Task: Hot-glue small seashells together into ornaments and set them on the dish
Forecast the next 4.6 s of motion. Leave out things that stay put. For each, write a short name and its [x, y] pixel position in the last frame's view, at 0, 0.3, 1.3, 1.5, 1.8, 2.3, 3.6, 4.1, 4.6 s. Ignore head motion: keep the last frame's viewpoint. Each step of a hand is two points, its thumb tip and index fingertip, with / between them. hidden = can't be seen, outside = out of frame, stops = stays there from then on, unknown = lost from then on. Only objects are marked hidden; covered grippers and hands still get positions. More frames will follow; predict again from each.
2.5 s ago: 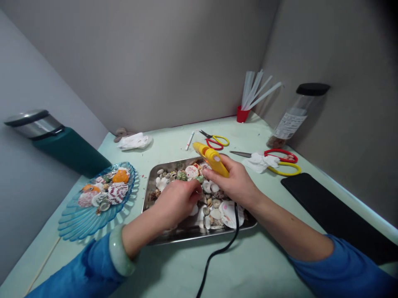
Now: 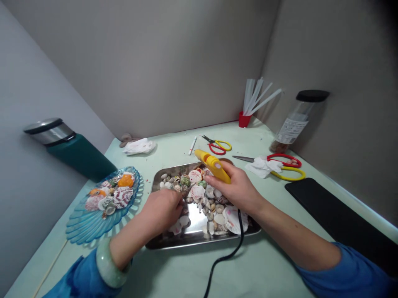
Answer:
yellow hot glue gun: [214, 165] [214, 165] [194, 180] [197, 178] [200, 175] [210, 189] [197, 211] stops
small grey-green seashell: hidden [178, 192] [184, 202] [186, 202] [185, 200] [169, 188] stops
left hand: [179, 204]/[179, 208] [176, 198]/[176, 203] [181, 201]/[185, 203] [183, 205]/[187, 202] [182, 202]/[186, 203] [165, 189]/[169, 192] stops
right hand: [206, 176]/[207, 169] [206, 176]/[207, 170] [187, 194]/[189, 190] [189, 195]/[188, 190] [189, 192]/[190, 186] [201, 196]/[203, 194] [193, 215]/[198, 206] [196, 213]/[198, 205] [193, 216]/[196, 206]

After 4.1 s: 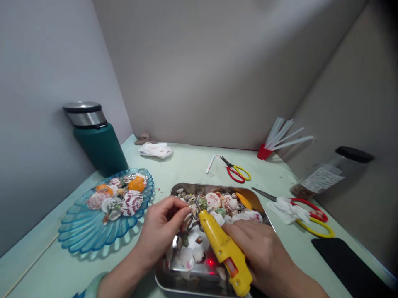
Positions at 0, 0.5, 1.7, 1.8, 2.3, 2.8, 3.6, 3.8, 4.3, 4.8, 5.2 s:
yellow hot glue gun: [224, 249] [222, 252] [223, 252] [222, 252] [223, 251] [223, 252] [222, 252] [223, 251] [223, 251] [222, 251] [233, 238]
right hand: [223, 251]/[223, 240] [220, 255]/[220, 240] [222, 254]/[221, 239] [221, 254]/[220, 238] [221, 253]/[222, 240] [220, 255]/[220, 239] [220, 256]/[221, 242] [222, 252]/[222, 241] [220, 254]/[222, 242] [222, 254]/[221, 241] [249, 247]/[238, 238]

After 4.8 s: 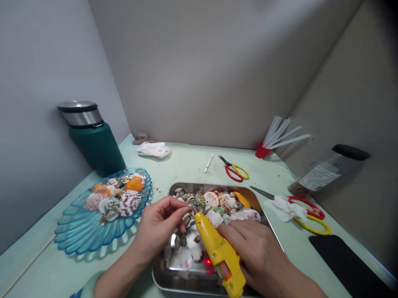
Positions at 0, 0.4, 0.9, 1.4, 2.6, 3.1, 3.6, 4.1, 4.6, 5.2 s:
yellow hot glue gun: [219, 251] [230, 237] [217, 244] stops
small grey-green seashell: [190, 208] [188, 204] [180, 198] [177, 198] [191, 208] [191, 208] [191, 210] [191, 211] [190, 209] [189, 207]
left hand: [188, 208]/[187, 211] [187, 204]/[185, 207] [180, 198]/[178, 198] [178, 197]/[174, 197] [187, 211]/[188, 213] [189, 212]/[189, 216] [187, 213]/[188, 218] [187, 215]/[188, 219] [186, 209]/[186, 213] [187, 210]/[186, 212]
right hand: [220, 253]/[219, 240] [247, 246]/[236, 237] [228, 231]/[229, 231] [196, 243]/[195, 245] [204, 204]/[206, 208] [205, 206]/[204, 205] [205, 204]/[199, 204] [204, 205]/[203, 211] [204, 206]/[198, 209] [207, 202]/[201, 201]

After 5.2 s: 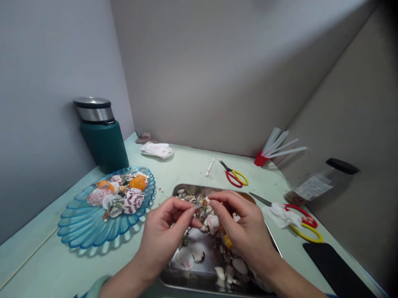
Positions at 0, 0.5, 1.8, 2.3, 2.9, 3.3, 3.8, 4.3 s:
small grey-green seashell: [197, 207] [197, 209] [198, 210] [198, 210] [198, 211] [197, 206] [183, 193] [184, 194]
small orange-brown seashell: [206, 199] [205, 203] [205, 202] [203, 206] [203, 206] [203, 203] [192, 192] [192, 192]
left hand: [194, 209]/[193, 211] [195, 211]/[195, 214] [196, 210]/[195, 213] [196, 211]/[195, 214] [195, 212]/[195, 214] [194, 207]/[193, 209] [185, 197]/[181, 198] [185, 198]/[181, 198]
right hand: [214, 203]/[208, 202] [213, 207]/[206, 206] [213, 205]/[205, 204] [211, 210]/[202, 207] [212, 209]/[203, 205] [214, 205]/[209, 194] [207, 198]/[206, 195] [201, 194]/[200, 188]

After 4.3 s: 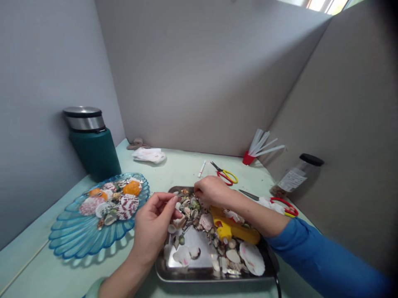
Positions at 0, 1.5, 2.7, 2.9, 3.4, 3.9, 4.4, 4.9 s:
small grey-green seashell: [178, 195] [186, 205] [188, 208] [186, 204] [187, 206] [192, 211] stops
left hand: [179, 198]/[176, 199] [184, 207]/[186, 208] [187, 209]/[189, 210] [186, 205]/[185, 207] [184, 201]/[184, 206] [190, 207]/[187, 212] [193, 208]/[186, 203] [193, 207]/[187, 203]
right hand: [194, 195]/[193, 189] [200, 203]/[194, 202] [197, 207]/[191, 206] [197, 207]/[195, 191] [198, 205]/[201, 209] [196, 205]/[197, 211] [199, 204]/[201, 213] [201, 204]/[200, 210]

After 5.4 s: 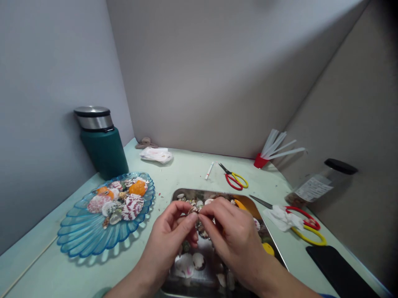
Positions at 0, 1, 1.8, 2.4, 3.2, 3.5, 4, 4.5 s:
left hand: [196, 213]/[193, 211] [194, 214]/[192, 206] [195, 216]/[192, 202] [191, 212]/[194, 207] [193, 210]/[197, 213] [193, 210]/[197, 220] [193, 210]/[200, 216] [194, 211]/[198, 221]
right hand: [205, 215]/[202, 222] [205, 216]/[202, 223] [206, 210]/[207, 217] [202, 214]/[210, 225] [205, 209]/[203, 213] [203, 209]/[202, 215] [203, 211]/[202, 218] [203, 214]/[201, 221]

